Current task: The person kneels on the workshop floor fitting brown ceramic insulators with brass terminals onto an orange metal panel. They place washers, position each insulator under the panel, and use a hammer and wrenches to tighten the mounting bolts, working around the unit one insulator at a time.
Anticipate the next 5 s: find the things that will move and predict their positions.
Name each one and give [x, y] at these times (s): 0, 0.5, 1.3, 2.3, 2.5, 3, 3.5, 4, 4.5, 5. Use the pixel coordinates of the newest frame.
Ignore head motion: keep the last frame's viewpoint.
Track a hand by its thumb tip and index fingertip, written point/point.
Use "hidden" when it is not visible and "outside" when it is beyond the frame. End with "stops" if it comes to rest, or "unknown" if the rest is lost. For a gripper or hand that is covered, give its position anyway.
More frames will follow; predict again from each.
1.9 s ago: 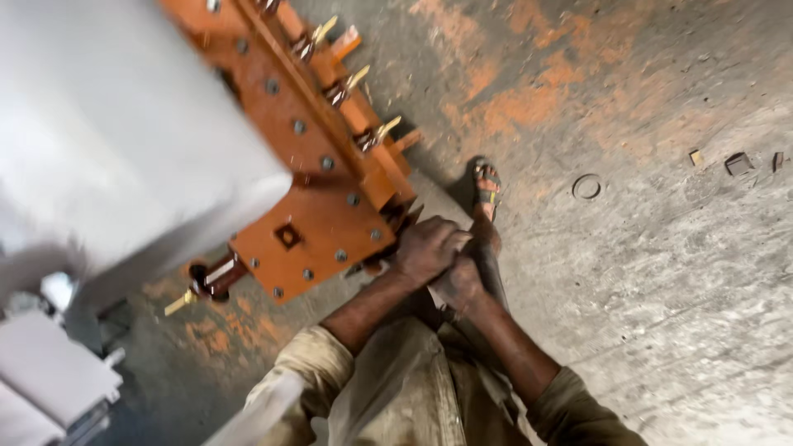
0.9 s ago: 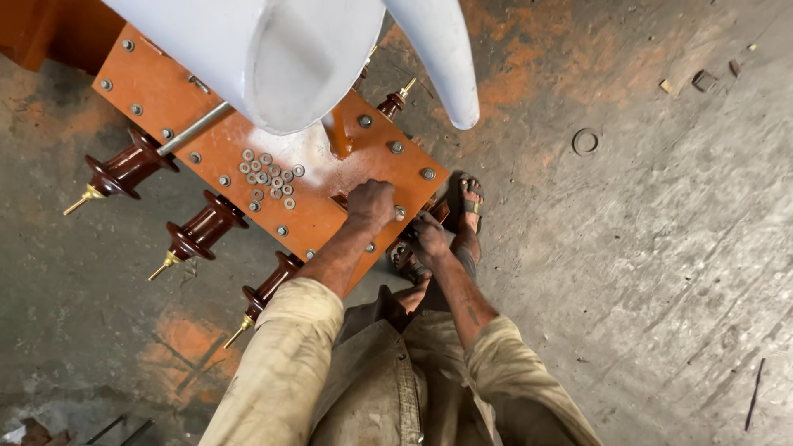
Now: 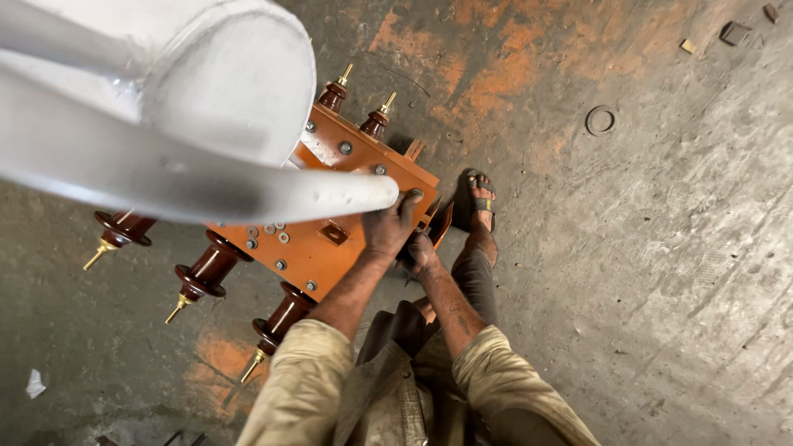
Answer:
left hand: [419, 192]/[407, 195] [431, 201]/[424, 192] [422, 204]/[415, 198] [420, 203]/[412, 197] [420, 204]/[412, 198] [420, 204]/[412, 198] [420, 206]/[412, 199] [420, 210]/[413, 202] [417, 213]/[410, 204] [391, 222]/[385, 222]
right hand: [397, 215]/[385, 213] [397, 226]/[388, 227] [395, 234]/[391, 235] [388, 222]/[380, 230] [397, 226]/[381, 233] [394, 226]/[381, 231] [393, 223]/[381, 231] [392, 224]/[377, 229] [390, 234]/[380, 235] [399, 250]/[394, 238]

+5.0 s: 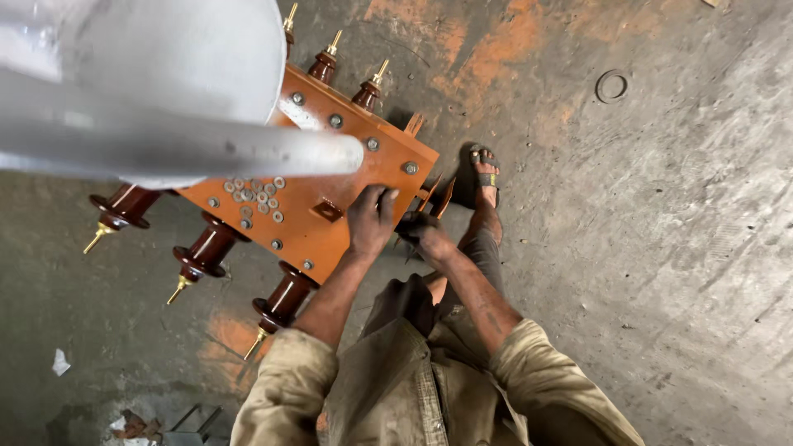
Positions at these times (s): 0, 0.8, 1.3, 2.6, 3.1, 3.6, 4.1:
left hand: [393, 190]/[387, 190] [377, 222]/[369, 217] [376, 219]/[370, 216] [366, 256]/[363, 251] [368, 258]/[364, 252] [364, 259]/[360, 252] [358, 259]/[354, 255]
right hand: [403, 221]/[397, 208] [361, 259]/[357, 255] [366, 260]/[363, 259] [353, 283]/[348, 280] [354, 285]/[347, 280] [350, 284]/[343, 286] [379, 286]/[376, 290]

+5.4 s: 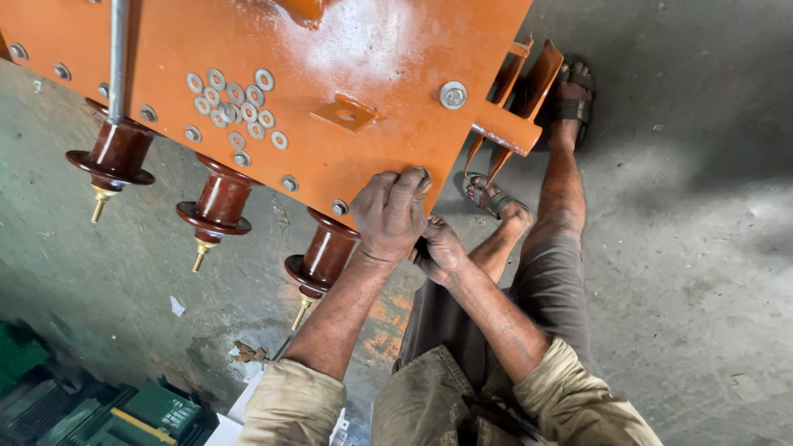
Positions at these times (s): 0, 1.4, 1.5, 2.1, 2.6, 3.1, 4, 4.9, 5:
left hand: [425, 178]/[416, 169] [430, 172]/[422, 162] [430, 172]/[422, 162] [426, 169]/[424, 158] [431, 168]/[425, 157] [428, 174]/[424, 163] [349, 151]/[352, 165] [362, 180]/[337, 166] [353, 181]/[331, 163]
right hand: [415, 219]/[407, 220] [419, 210]/[404, 207] [419, 209]/[402, 207] [394, 199]/[384, 184] [405, 207]/[394, 192] [413, 221]/[401, 205] [393, 198]/[400, 175] [369, 169]/[366, 153] [372, 171]/[364, 156]

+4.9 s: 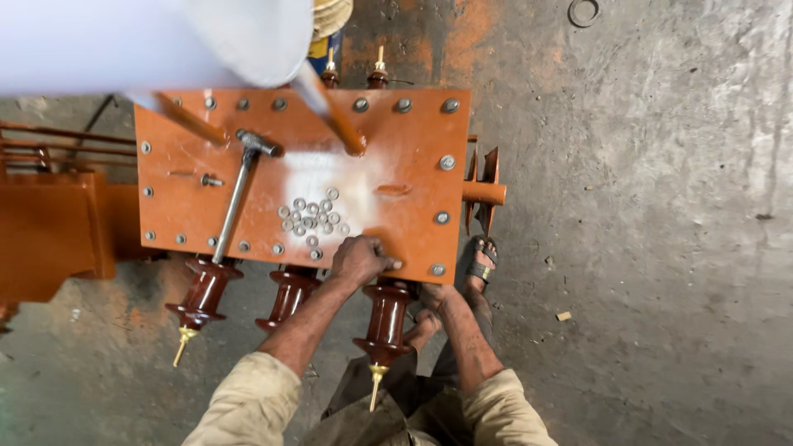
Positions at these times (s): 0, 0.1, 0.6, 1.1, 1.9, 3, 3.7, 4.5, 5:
left hand: [398, 266]/[377, 263] [392, 269]/[373, 262] [384, 277]/[365, 270] [378, 280]/[364, 276] [378, 286]/[363, 285] [379, 287]/[363, 285] [377, 287]/[362, 284] [380, 282]/[365, 275] [410, 338]/[404, 334]
right hand: [401, 257]/[395, 250] [404, 257]/[394, 252] [395, 273]/[388, 268] [400, 273]/[388, 274] [406, 272]/[387, 275] [406, 279]/[388, 281] [403, 279]/[384, 281] [411, 271]/[391, 272] [416, 317]/[400, 318]

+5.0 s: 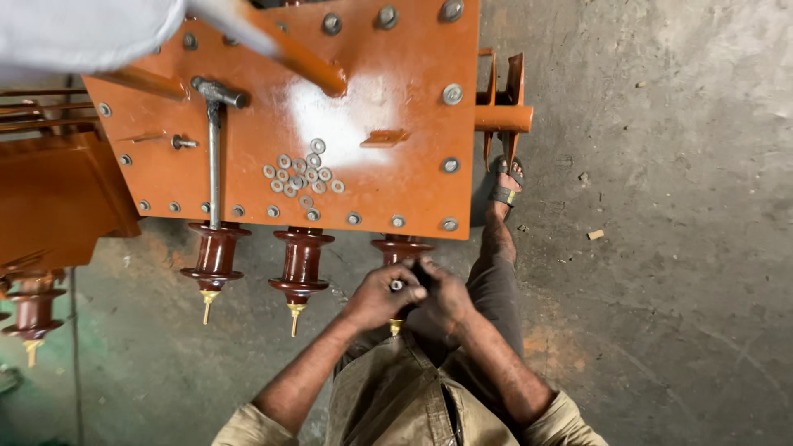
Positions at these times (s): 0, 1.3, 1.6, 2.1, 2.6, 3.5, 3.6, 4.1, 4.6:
left hand: [422, 293]/[416, 287] [369, 211]/[358, 201] [373, 207]/[357, 184] [368, 208]/[350, 188] [326, 200]/[319, 174] [332, 199]/[318, 183] [331, 196]/[321, 183] stops
right hand: [431, 261]/[414, 263] [370, 207]/[357, 199] [379, 184]/[375, 185] [381, 195]/[379, 192] [339, 183]/[331, 175] [348, 188]/[335, 184] [346, 184]/[334, 182] [346, 187]/[338, 182] [348, 190]/[340, 184]

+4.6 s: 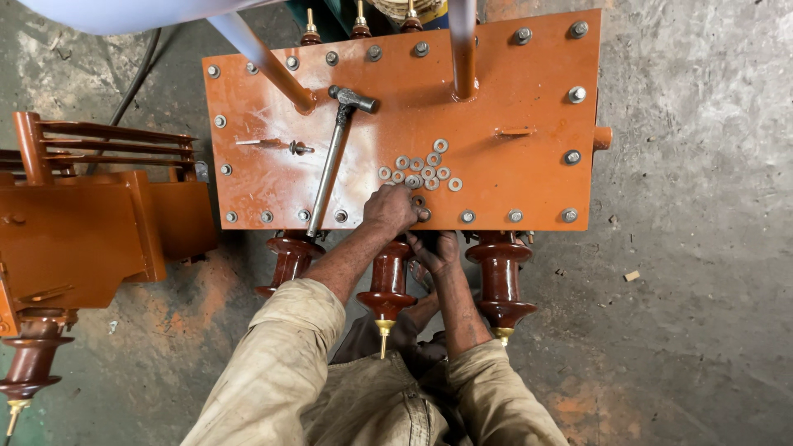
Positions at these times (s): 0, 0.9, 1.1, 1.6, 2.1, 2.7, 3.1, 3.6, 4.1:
left hand: [424, 214]/[409, 206] [431, 215]/[411, 201] [432, 214]/[412, 196] [431, 217]/[414, 203] [429, 220]/[419, 193] [428, 224]/[407, 205] [431, 215]/[418, 204] [389, 208]/[384, 208] [389, 221]/[365, 220]
right hand: [434, 211]/[423, 206] [442, 209]/[431, 206] [442, 210]/[430, 207] [438, 211]/[424, 204] [436, 213]/[425, 207] [430, 210]/[415, 206] [437, 215]/[419, 210] [431, 227]/[426, 217] [399, 209]/[393, 214]

